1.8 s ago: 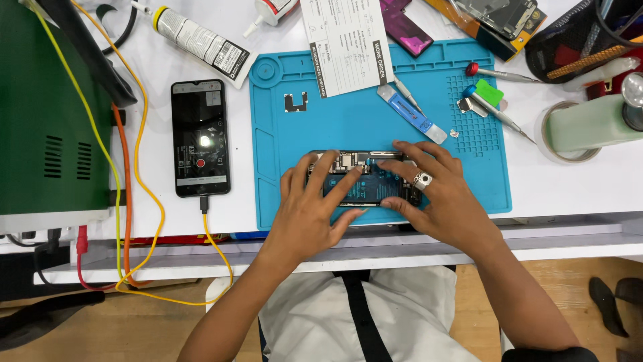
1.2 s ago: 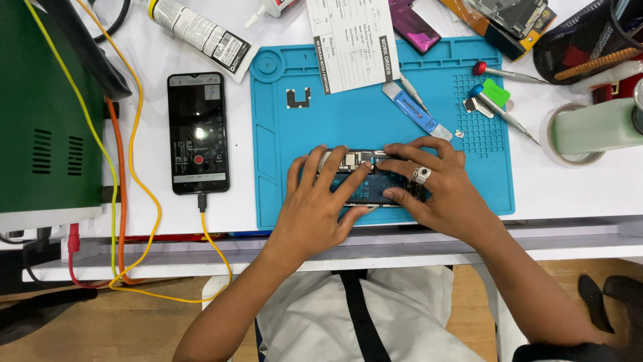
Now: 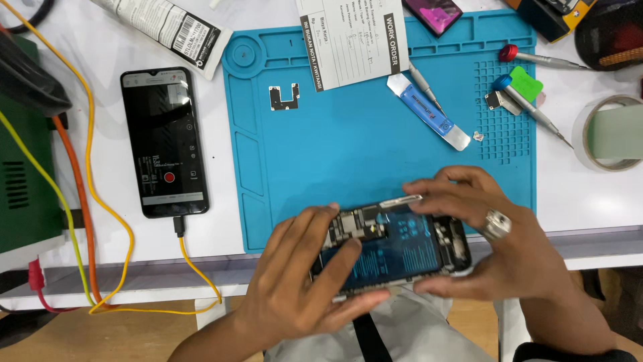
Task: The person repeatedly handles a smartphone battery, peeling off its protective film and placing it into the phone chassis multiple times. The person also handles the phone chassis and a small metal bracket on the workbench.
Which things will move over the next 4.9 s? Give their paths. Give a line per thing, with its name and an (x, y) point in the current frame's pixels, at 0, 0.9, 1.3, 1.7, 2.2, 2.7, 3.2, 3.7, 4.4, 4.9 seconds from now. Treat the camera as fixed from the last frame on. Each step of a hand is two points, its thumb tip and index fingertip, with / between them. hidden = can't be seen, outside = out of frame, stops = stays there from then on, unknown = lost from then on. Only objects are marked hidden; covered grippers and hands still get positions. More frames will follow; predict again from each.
open smartphone chassis: (387, 246) (413, 312) (394, 284) (374, 212) (374, 215) (370, 216) (369, 216) (372, 218) (354, 223) (343, 223)
black L-shaped phone battery: (392, 257) (437, 321) (404, 295) (379, 225) (376, 227) (374, 228) (375, 229) (372, 232) (345, 238) (364, 261)
left hand: (391, 299)/(353, 244) (387, 326)/(359, 284) (403, 318)/(371, 279) (378, 249)/(359, 204) (374, 246)/(366, 195) (373, 249)/(369, 198) (369, 250)/(369, 201) (370, 254)/(358, 193) (334, 263)/(316, 178) (334, 264)/(316, 175)
right hand: (417, 289)/(417, 206) (487, 340)/(486, 295) (427, 316)/(427, 260) (388, 246)/(385, 208) (386, 246)/(381, 208) (383, 246)/(380, 208) (383, 247)/(383, 204) (410, 227)/(407, 196) (363, 252)/(322, 229) (360, 290)/(332, 251)

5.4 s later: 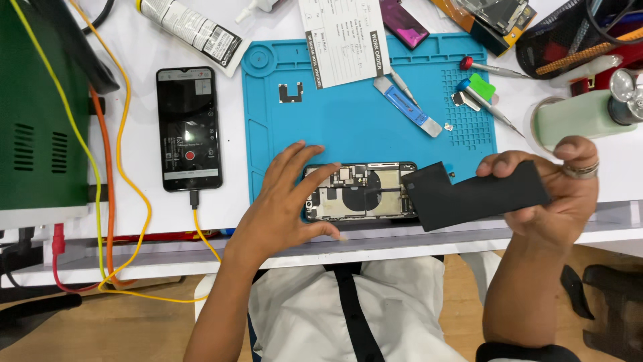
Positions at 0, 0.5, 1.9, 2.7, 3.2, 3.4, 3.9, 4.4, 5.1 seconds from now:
black L-shaped phone battery: (472, 198) (480, 200) (450, 253) (430, 304) (432, 325) (419, 332) (416, 332) (409, 331) (386, 322)
left hand: (344, 235)/(338, 169) (370, 227)/(374, 176) (424, 236)/(417, 211) (403, 264)/(406, 220) (408, 279)/(413, 230) (408, 278)/(419, 222) (401, 277)/(416, 244) (395, 279)/(406, 248) (394, 271)/(419, 259)
right hand: (526, 217)/(559, 158) (515, 224)/(561, 181) (487, 295)/(537, 236) (422, 275)/(441, 254) (423, 285)/(435, 273) (428, 299)/(423, 268) (413, 300)/(419, 275) (410, 302)/(415, 280) (408, 296)/(407, 278)

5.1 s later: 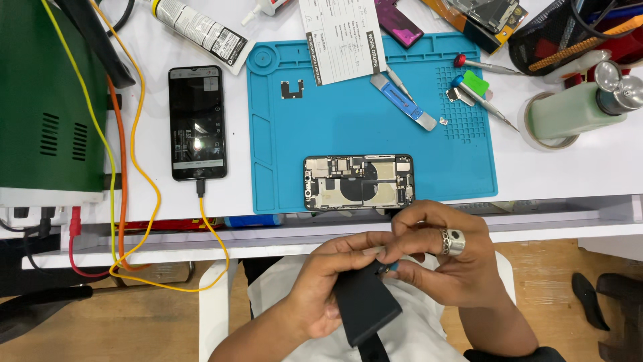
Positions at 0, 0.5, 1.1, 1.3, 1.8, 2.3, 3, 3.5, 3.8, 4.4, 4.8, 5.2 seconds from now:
black L-shaped phone battery: (366, 298) (359, 282) (356, 248) (358, 244) (359, 238) (354, 216) (354, 218) (379, 227) (344, 207) (331, 211) (333, 232) (329, 236)
left hand: (376, 253)/(402, 243) (373, 269)/(372, 252) (352, 260)/(356, 256) (349, 257)/(354, 248) (347, 250)/(353, 242) (350, 222)/(364, 219) (354, 225)/(358, 209) (363, 250)/(365, 228) (341, 206)/(349, 196) (356, 218)/(311, 187) (361, 241)/(310, 212) (358, 242)/(303, 221)
right hand: (385, 270)/(385, 254) (388, 260)/(391, 250) (376, 266)/(390, 259) (375, 264)/(384, 254) (371, 258)/(380, 250) (382, 246)/(392, 207) (382, 230)/(383, 227) (384, 231)/(390, 231) (385, 223)/(378, 213) (385, 242)/(393, 200) (393, 251)/(393, 213) (385, 249)/(389, 216)

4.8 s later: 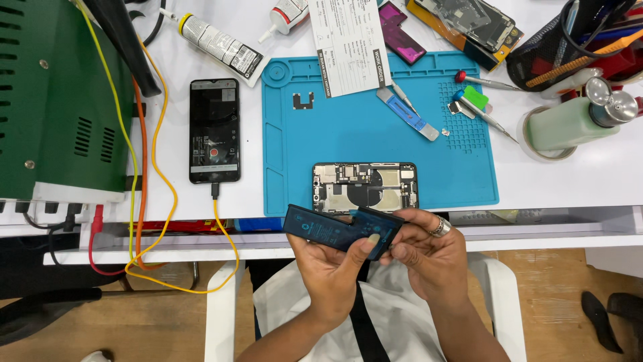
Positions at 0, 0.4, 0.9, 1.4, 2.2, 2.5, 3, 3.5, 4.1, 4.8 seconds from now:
black L-shaped phone battery: (342, 231) (338, 236) (335, 233) (382, 228) (367, 194) (368, 194) stops
left hand: (368, 239)/(320, 212) (366, 241)/(312, 221) (361, 237)/(312, 216) (369, 248)/(341, 221) (349, 210)/(340, 183) (350, 209)/(340, 181) (353, 211)/(338, 182) (352, 205)/(338, 180) (355, 203)/(340, 178) (349, 201)/(341, 186)
right hand: (398, 251)/(399, 215) (391, 249)/(394, 218) (385, 245)/(395, 216) (419, 213)/(416, 184) (388, 212)/(389, 185) (387, 206)/(389, 187) (386, 205)/(394, 190) (388, 206)/(395, 196) (391, 196)/(400, 186) (400, 196)/(400, 190)

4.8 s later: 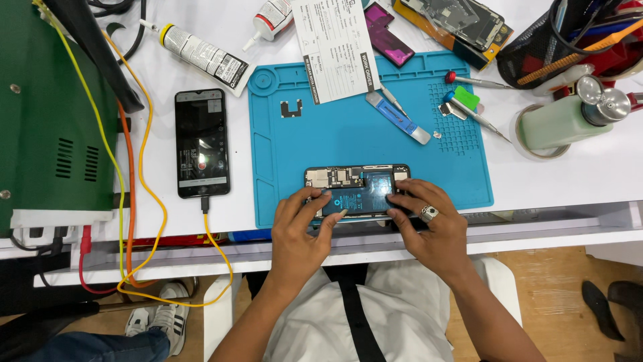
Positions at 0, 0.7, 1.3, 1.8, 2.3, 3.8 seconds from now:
right hand: (391, 205)/(391, 199) (404, 203)/(397, 202) (412, 208)/(398, 202) (417, 218)/(397, 198) (397, 233)/(394, 195) (369, 244)/(385, 199)

